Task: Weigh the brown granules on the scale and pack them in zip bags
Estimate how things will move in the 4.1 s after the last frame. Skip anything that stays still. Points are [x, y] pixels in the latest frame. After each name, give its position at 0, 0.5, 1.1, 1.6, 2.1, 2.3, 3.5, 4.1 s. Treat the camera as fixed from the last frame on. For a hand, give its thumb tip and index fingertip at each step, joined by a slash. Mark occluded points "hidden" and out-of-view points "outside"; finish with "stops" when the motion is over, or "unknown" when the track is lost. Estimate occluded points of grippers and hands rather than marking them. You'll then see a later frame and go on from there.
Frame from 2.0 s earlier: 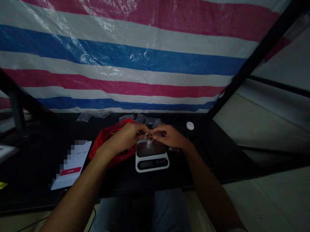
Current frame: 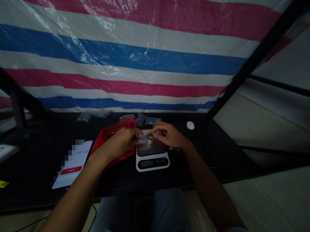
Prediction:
small clear plastic cup: [150, 139] [150, 139] [150, 139] [150, 139] [150, 139] [150, 139] [149, 134] [143, 134]
small clear zip bag: hidden hidden [170, 129] [172, 132] [151, 134] [135, 134] [140, 139] [139, 142]
left hand: [139, 141]/[144, 140] [140, 138]/[146, 137] [128, 137]/[133, 139] [144, 131]/[147, 127] [155, 136]/[153, 124] [142, 136]/[139, 126] [147, 143]/[145, 130] [145, 144]/[144, 126]
right hand: [154, 135]/[151, 135] [156, 131]/[152, 131] [169, 128]/[166, 129] [173, 128]/[174, 131] [157, 133]/[152, 131] [156, 133]/[152, 127] [147, 140]/[142, 132] [144, 139]/[141, 128]

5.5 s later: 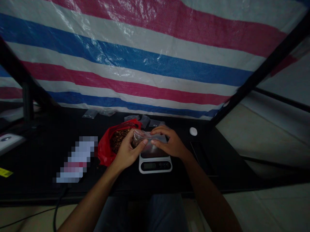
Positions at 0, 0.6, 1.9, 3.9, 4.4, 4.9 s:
small clear plastic cup: [159, 138] hidden hidden [157, 144] stops
small clear zip bag: [142, 139] [146, 141] [150, 147] [176, 148] stops
left hand: [148, 139]/[145, 136] [142, 135]/[144, 139] [146, 143]/[149, 145] [131, 145]/[138, 136] unknown
right hand: [151, 142]/[150, 137] [153, 137]/[153, 139] [153, 145]/[155, 146] [165, 128]/[172, 137] stops

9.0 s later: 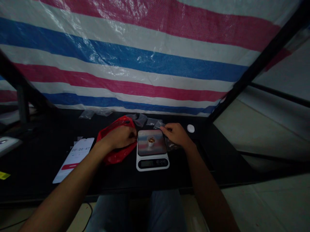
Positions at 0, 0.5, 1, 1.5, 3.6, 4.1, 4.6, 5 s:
left hand: [133, 138]/[135, 140] [150, 138]/[153, 141] [120, 142]/[124, 138] [122, 139]/[126, 140] unknown
right hand: [161, 127]/[167, 135] [160, 127]/[166, 136] [160, 128]/[166, 136] [160, 128]/[166, 136] [160, 128]/[166, 135] [160, 128]/[166, 135] [160, 131]/[163, 137] [156, 147]/[157, 148]

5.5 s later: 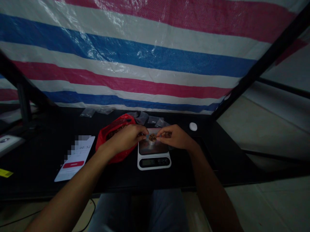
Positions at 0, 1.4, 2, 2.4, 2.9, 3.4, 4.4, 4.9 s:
small clear plastic cup: [152, 140] [152, 140] [152, 140] [152, 140] [152, 140] [152, 140] [156, 135] [152, 133]
small clear zip bag: [163, 123] [163, 123] [163, 123] [166, 126] [169, 123] [155, 126] [141, 136] [139, 136]
left hand: [145, 137]/[149, 138] [154, 137]/[159, 133] [151, 139]/[161, 129] [152, 138]/[159, 130] [149, 130]/[153, 125] [158, 131]/[162, 116] [147, 144]/[148, 126] [150, 142]/[149, 124]
right hand: [158, 139]/[156, 139] [161, 129]/[160, 133] [171, 125]/[167, 124] [174, 132]/[167, 126] [174, 123]/[171, 123] [158, 126]/[156, 121] [155, 142]/[151, 134] [153, 138]/[148, 128]

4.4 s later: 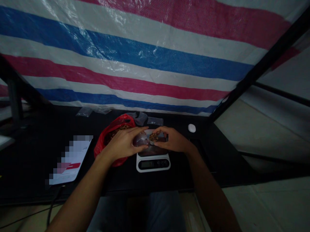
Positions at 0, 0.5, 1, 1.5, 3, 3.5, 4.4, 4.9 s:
small clear plastic cup: [156, 137] [153, 134] [158, 128] [156, 135] [151, 139] hidden hidden hidden
small clear zip bag: [142, 138] [141, 138] [139, 130] [142, 134] hidden hidden [170, 128] [170, 128]
red plastic bag of brown granules: [115, 137] [115, 137] [115, 137] [115, 137] [115, 137] [115, 137] [117, 145] [120, 143]
left hand: [146, 146]/[148, 128] [150, 143]/[149, 125] [143, 133]/[142, 117] [149, 137]/[143, 119] [149, 139]/[154, 137] unknown
right hand: [155, 144]/[151, 136] [153, 140]/[148, 129] [156, 136]/[156, 122] [150, 138]/[149, 132] [165, 125]/[165, 129] [163, 126]/[161, 130] [134, 136]/[127, 136] [132, 130]/[133, 124]

